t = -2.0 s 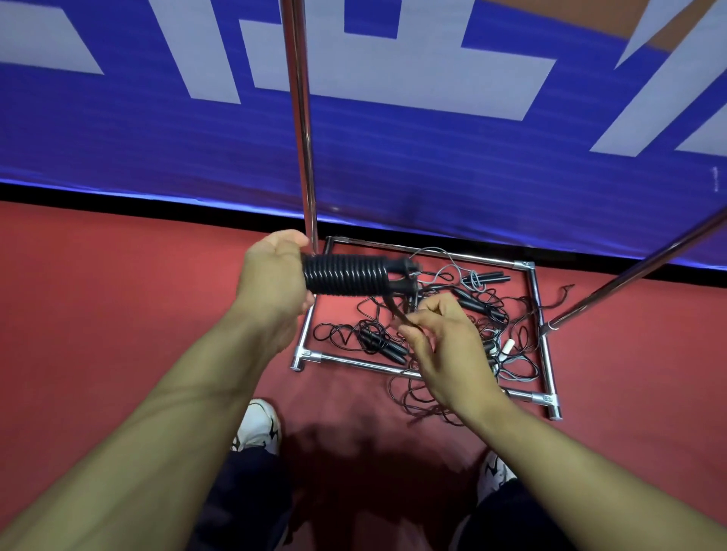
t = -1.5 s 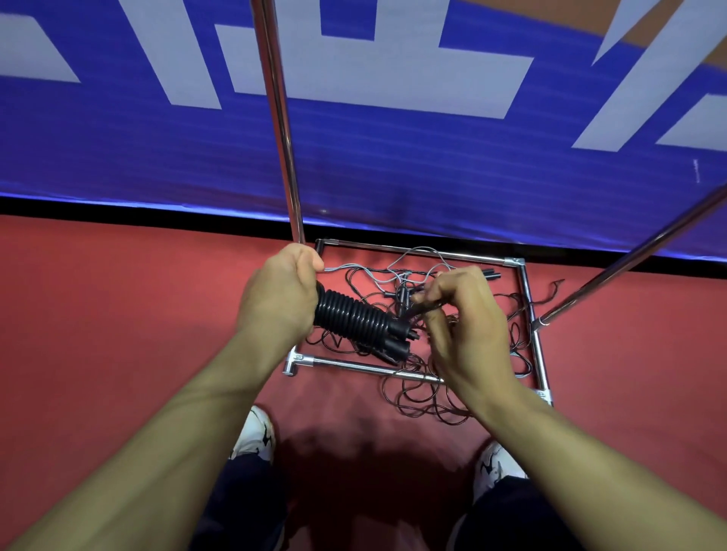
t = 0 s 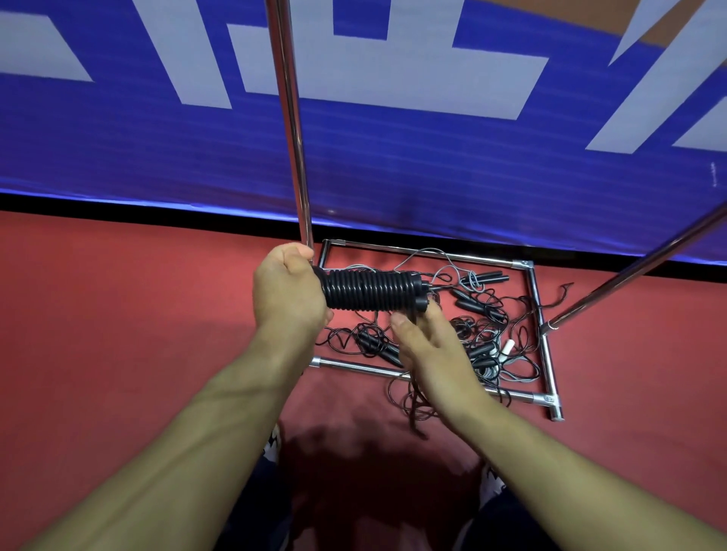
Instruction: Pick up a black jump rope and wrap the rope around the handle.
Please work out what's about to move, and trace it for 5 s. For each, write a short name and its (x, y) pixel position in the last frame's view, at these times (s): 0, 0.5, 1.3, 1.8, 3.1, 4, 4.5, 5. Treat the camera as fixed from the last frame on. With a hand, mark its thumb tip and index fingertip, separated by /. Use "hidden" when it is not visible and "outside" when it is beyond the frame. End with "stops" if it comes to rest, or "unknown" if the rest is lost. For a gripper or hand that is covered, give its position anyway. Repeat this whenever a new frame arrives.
black jump rope: (363, 290) (382, 299) (356, 278) (346, 275) (361, 296) (334, 273) (366, 302) (354, 302)
left hand: (284, 255)/(311, 254) (319, 251)/(340, 269) (276, 240)/(303, 243) (269, 243)/(294, 240) (287, 247)/(312, 256) (249, 243)/(276, 245) (298, 240)/(330, 244) (281, 236)/(309, 245)
right hand: (391, 312)/(384, 317) (427, 292)/(418, 354) (385, 343)/(371, 350) (382, 348)/(365, 335) (369, 338)/(356, 372) (414, 319)/(383, 317) (398, 342)/(377, 339) (372, 354)/(368, 350)

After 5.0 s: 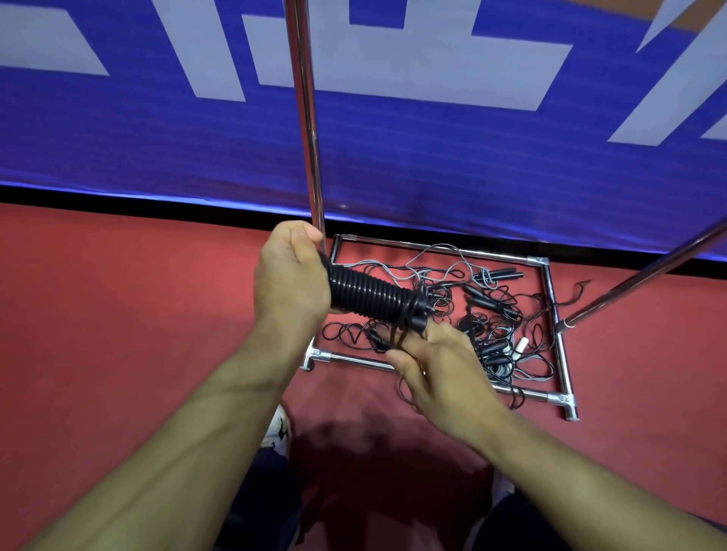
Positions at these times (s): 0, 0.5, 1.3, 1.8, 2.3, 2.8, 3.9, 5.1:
black jump rope: (370, 296) (406, 340) (380, 300) (385, 282) (363, 272) (353, 261) (411, 391) (383, 316)
left hand: (297, 229)/(325, 238) (372, 254)/(386, 276) (317, 241)/(337, 244) (299, 237)/(326, 238) (276, 242)/(305, 238) (268, 251)/(291, 242) (394, 296)/(403, 317) (326, 254)/(341, 258)
right hand: (388, 349)/(383, 346) (409, 359)/(410, 358) (394, 360)/(389, 337) (389, 351)/(395, 362) (376, 347)/(371, 361) (413, 332)/(391, 320) (425, 311)/(442, 304) (380, 352)/(383, 374)

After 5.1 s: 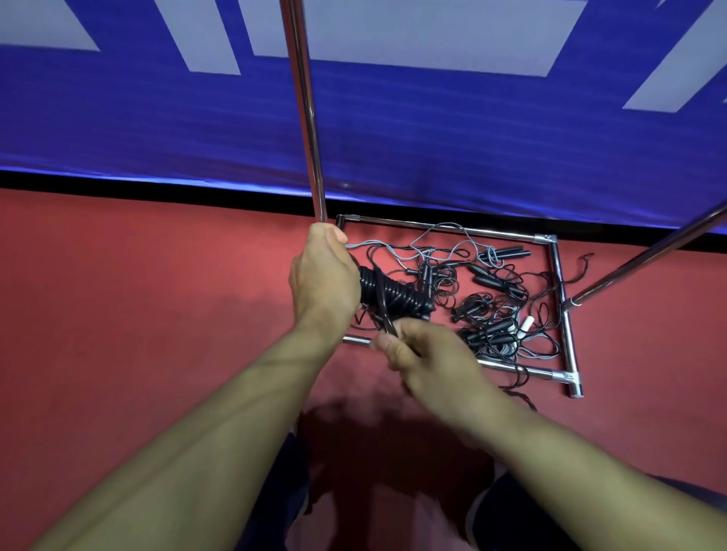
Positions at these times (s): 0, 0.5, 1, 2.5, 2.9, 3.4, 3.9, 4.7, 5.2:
black jump rope: (384, 294) (384, 281) (397, 280) (432, 338) (434, 346) (447, 328) (437, 313) (418, 304) (421, 279)
left hand: (326, 232)/(342, 236) (313, 230)/(331, 233) (326, 225)/(350, 232) (405, 238)/(419, 259) (414, 246)/(414, 252) (458, 264)/(459, 288) (451, 253)/(454, 265) (441, 247)/(448, 274) (457, 254)/(451, 250)
right hand: (381, 330)/(384, 352) (397, 307)/(352, 312) (368, 349)/(351, 347) (418, 315)/(418, 303) (434, 275)/(423, 286) (463, 281)/(451, 279) (461, 262)/(451, 267) (432, 274)/(424, 243) (447, 273)/(454, 221)

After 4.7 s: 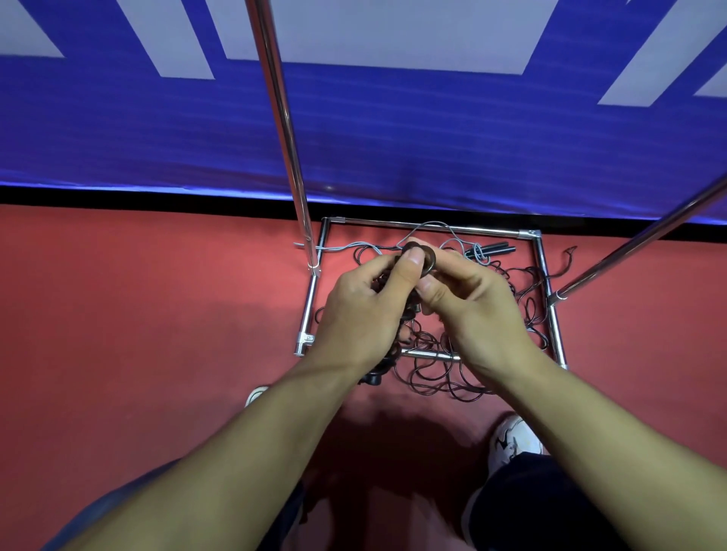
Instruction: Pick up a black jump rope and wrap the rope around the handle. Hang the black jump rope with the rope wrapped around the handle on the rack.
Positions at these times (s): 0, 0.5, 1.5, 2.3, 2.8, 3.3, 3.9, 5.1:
black jump rope: (400, 309) (401, 285) (381, 270) (385, 276) (379, 315) (363, 307) (488, 275) outside
left hand: (420, 251)/(429, 278) (436, 258)/(431, 254) (412, 255)/(386, 250) (407, 266)/(392, 247) (417, 275)/(423, 256) (391, 269)/(388, 272) (669, 165)/(675, 111) unknown
right hand: (413, 278)/(404, 247) (428, 276)/(432, 225) (413, 268)/(422, 264) (419, 264)/(413, 290) (423, 261)/(431, 264) (445, 251)/(461, 268) (615, 91)/(660, 122) unknown

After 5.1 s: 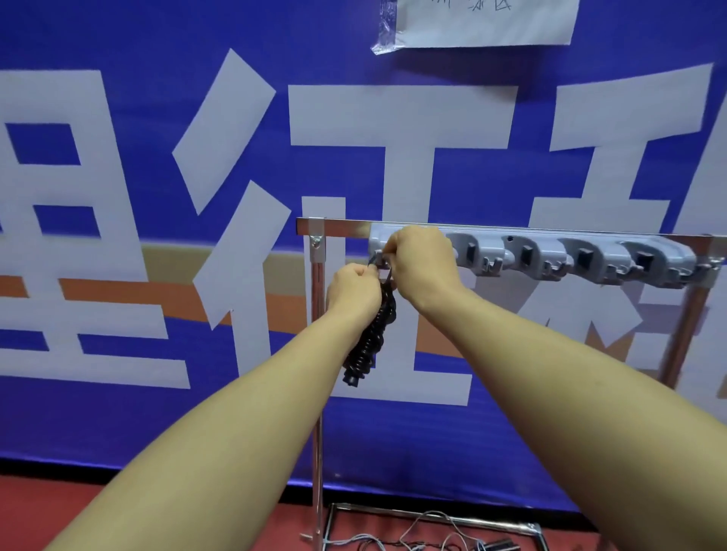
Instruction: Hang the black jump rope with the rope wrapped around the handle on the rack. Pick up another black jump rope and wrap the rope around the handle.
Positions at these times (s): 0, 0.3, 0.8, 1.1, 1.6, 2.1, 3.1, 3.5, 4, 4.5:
black jump rope: (370, 333) (385, 329) (373, 327) hidden hidden hidden hidden hidden hidden hidden
left hand: (370, 264)/(381, 284) (370, 288)/(371, 280) outside outside outside outside outside outside (380, 541)/(397, 541) (381, 531)/(392, 529)
right hand: (404, 257)/(393, 262) (401, 300)/(392, 294) outside outside outside outside outside outside outside/(419, 549) outside

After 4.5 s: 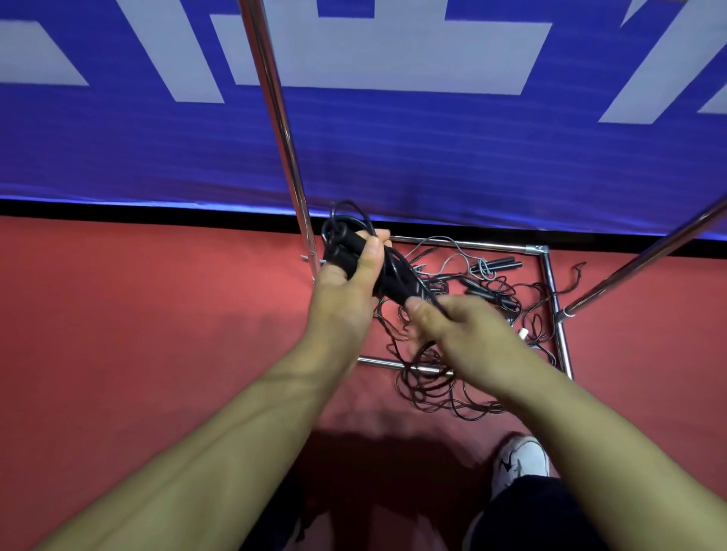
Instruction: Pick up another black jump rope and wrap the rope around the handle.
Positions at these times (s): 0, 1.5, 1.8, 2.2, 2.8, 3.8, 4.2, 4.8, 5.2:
black jump rope: (375, 266) (351, 250) (381, 302) (406, 338) (336, 292) (359, 317) (351, 277) (223, 273) (114, 188)
left hand: (377, 238)/(394, 235) (370, 241)/(373, 260) (408, 286)/(418, 271) (447, 349)/(442, 346) (361, 284)/(369, 280) (364, 291)/(373, 305) (327, 239)/(350, 236) (201, 214)/(207, 200) (99, 47)/(129, 23)
right hand: (406, 297)/(408, 338) (398, 339)/(403, 363) (477, 284)/(495, 244) (419, 348)/(397, 332) (500, 248)/(509, 260) (464, 266)/(455, 297) (459, 307)/(452, 306) unknown

